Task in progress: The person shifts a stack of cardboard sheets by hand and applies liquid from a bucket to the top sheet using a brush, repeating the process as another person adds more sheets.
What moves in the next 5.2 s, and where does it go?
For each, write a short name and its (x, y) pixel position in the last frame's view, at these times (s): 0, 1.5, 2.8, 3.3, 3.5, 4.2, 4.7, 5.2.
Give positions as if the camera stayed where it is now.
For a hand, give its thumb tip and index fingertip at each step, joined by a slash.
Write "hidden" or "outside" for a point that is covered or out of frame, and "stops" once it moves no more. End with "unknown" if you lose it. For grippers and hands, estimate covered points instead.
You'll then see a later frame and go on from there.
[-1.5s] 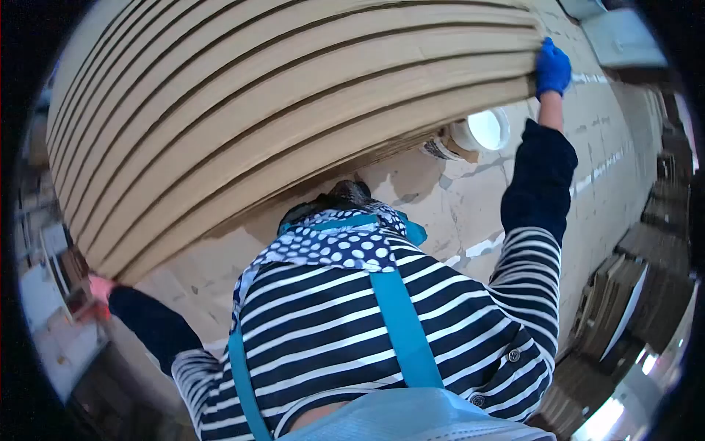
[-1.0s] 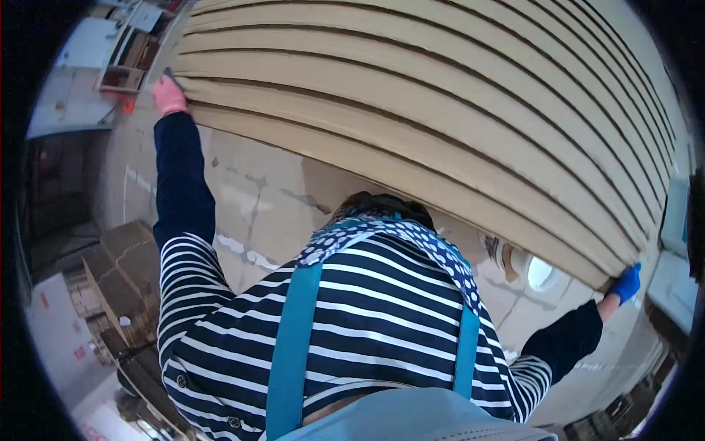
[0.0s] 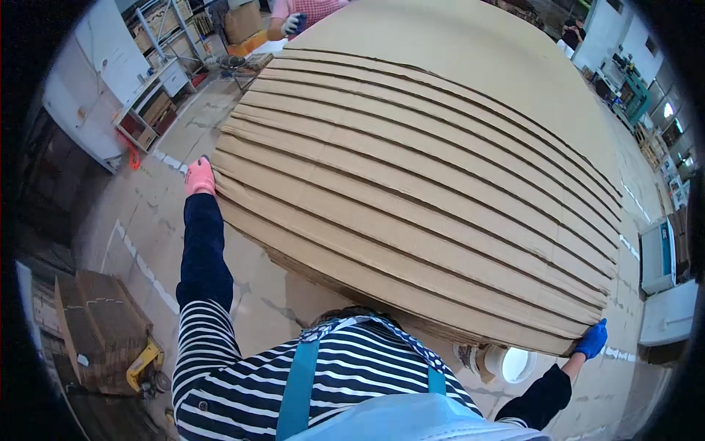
fanned stack of brown cardboard sheets: (424, 171) (481, 220) (418, 174) (419, 180) (463, 200) (485, 228) (486, 246) (459, 248)
left hand: (202, 157)/(202, 164) (212, 144)/(212, 146) (218, 145)/(209, 155) (217, 153)/(213, 148) (212, 146)/(208, 150) (201, 164)/(192, 170) (180, 160)/(175, 153) (188, 162)/(185, 156)
right hand: (605, 320)/(595, 328) (611, 311)/(603, 317) (606, 306)/(595, 314) (601, 308)/(595, 304) (604, 308)/(597, 312) (586, 337)/(581, 344) (613, 345)/(617, 333) (594, 338)/(591, 337)

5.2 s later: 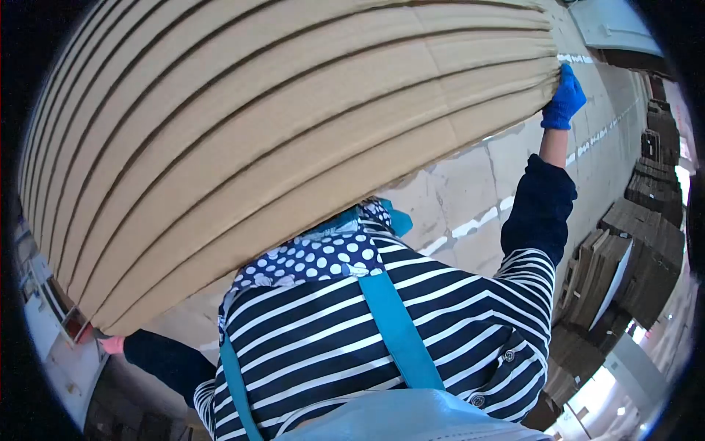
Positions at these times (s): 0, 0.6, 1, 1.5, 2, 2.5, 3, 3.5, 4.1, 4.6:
fanned stack of brown cardboard sheets: (264, 94) (251, 109) (228, 126) (180, 129) (171, 82) (199, 43) (205, 37) outside outside outside
left hand: (92, 319)/(88, 320) (88, 311)/(92, 315) (101, 305)/(97, 308) (91, 313)/(93, 310) (92, 305)/(95, 304) (82, 287)/(76, 284) (70, 298)/(71, 308) unknown
right hand: (564, 68)/(558, 67) (550, 44)/(547, 51) (542, 54)/(543, 44) (549, 44)/(543, 42) (546, 43)/(542, 51) (543, 26)/(533, 38) (547, 26)/(536, 40) outside unknown

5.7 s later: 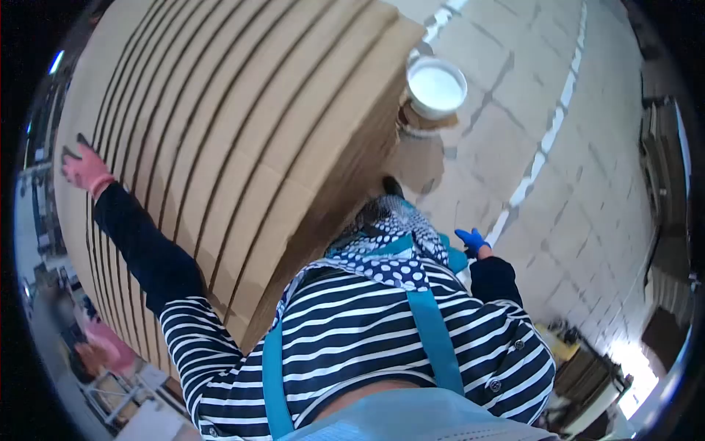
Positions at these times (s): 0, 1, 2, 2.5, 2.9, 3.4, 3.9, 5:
fanned stack of brown cardboard sheets: (198, 132) (198, 132) (198, 132) (198, 132) (198, 132) (198, 132) (175, 221) (209, 249)
white glue bucket: (436, 88) (431, 96) (442, 112) (446, 117) (457, 122) stops
right hand: (456, 234)/(470, 230) (423, 131)/(419, 129) (446, 143)/(441, 141) (429, 153)/(435, 145) (410, 175)/(410, 173) (467, 117)/(467, 104) (324, 62)/(329, 35) (362, 35)/(361, 6)

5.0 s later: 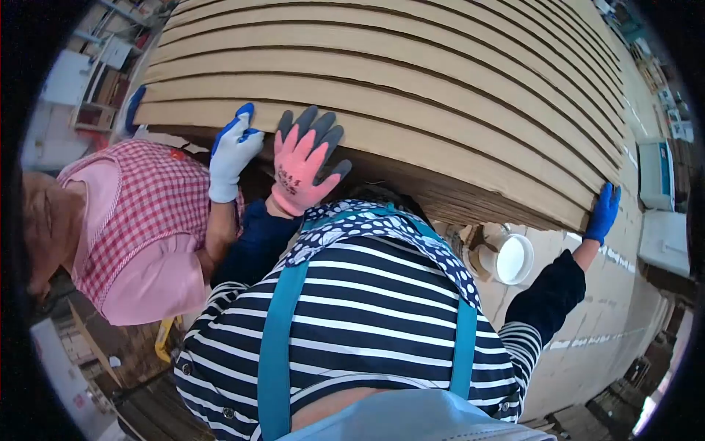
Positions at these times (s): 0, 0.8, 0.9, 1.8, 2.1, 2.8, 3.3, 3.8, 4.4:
fanned stack of brown cardboard sheets: (397, 66) (406, 40) (409, 46) (471, 84) (474, 84) (422, 64) (418, 72) (419, 86) (430, 114)
left hand: (338, 172)/(328, 144) (248, 121)/(228, 87) (250, 123)/(239, 91) (295, 103)/(295, 110) (290, 105)/(295, 92) (207, 72)/(193, 76) (200, 78)/(199, 71) (207, 65)/(200, 67) (203, 95)/(198, 89)
right hand: (606, 188)/(614, 184) (608, 186)/(611, 180) (608, 188)/(610, 181) (611, 232)/(614, 228) (603, 221)/(614, 208) (596, 183)/(590, 190) (594, 187)/(590, 197) (590, 187)/(589, 194) (583, 198)/(583, 208)

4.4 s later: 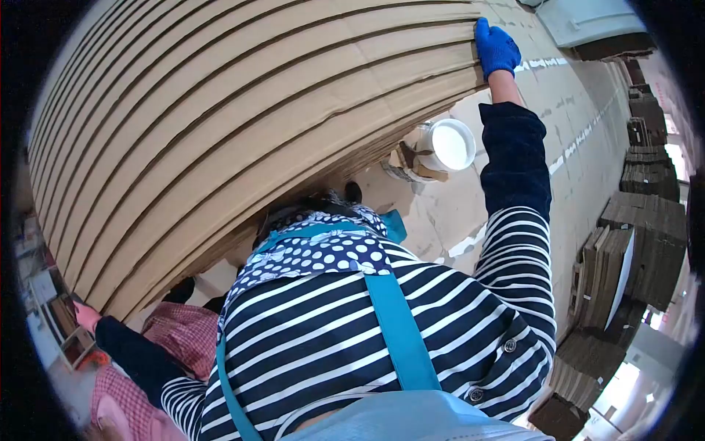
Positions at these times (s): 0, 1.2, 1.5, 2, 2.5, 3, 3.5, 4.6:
fanned stack of brown cardboard sheets: (237, 94) (188, 112) (186, 123) (145, 121) (177, 113) (177, 119) (190, 98) (212, 77)
left hand: (76, 300)/(71, 299) (62, 299)/(55, 302) (72, 294)/(65, 293) (50, 294)/(56, 287) (49, 269)/(51, 268) (44, 271)/(44, 269) (53, 276)/(53, 281) (58, 284)/(63, 296)
right hand: (480, 20)/(489, 33) outside/(476, 8) (479, 7)/(475, 6) (478, 3)/(477, 10) (478, 4)/(480, 9) (474, 7)/(478, 10) (483, 6)/(487, 17) (491, 10)/(489, 30)

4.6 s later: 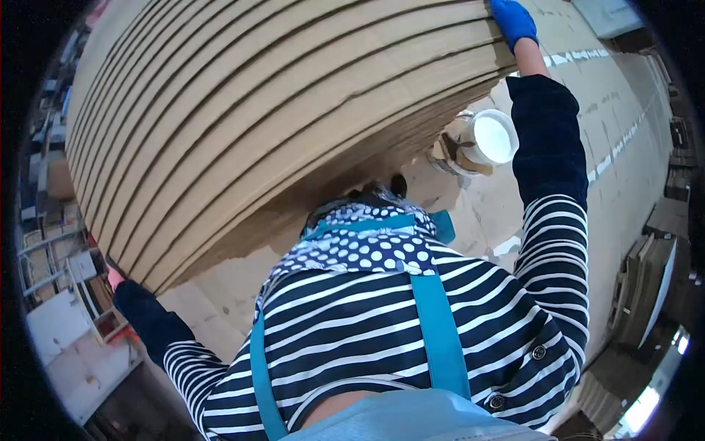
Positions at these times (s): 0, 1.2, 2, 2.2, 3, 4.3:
fanned stack of brown cardboard sheets: (248, 77) hidden (289, 16) stops
wooden glue brush: (446, 148) (446, 148) (446, 148) (448, 145) (508, 143) (516, 146)

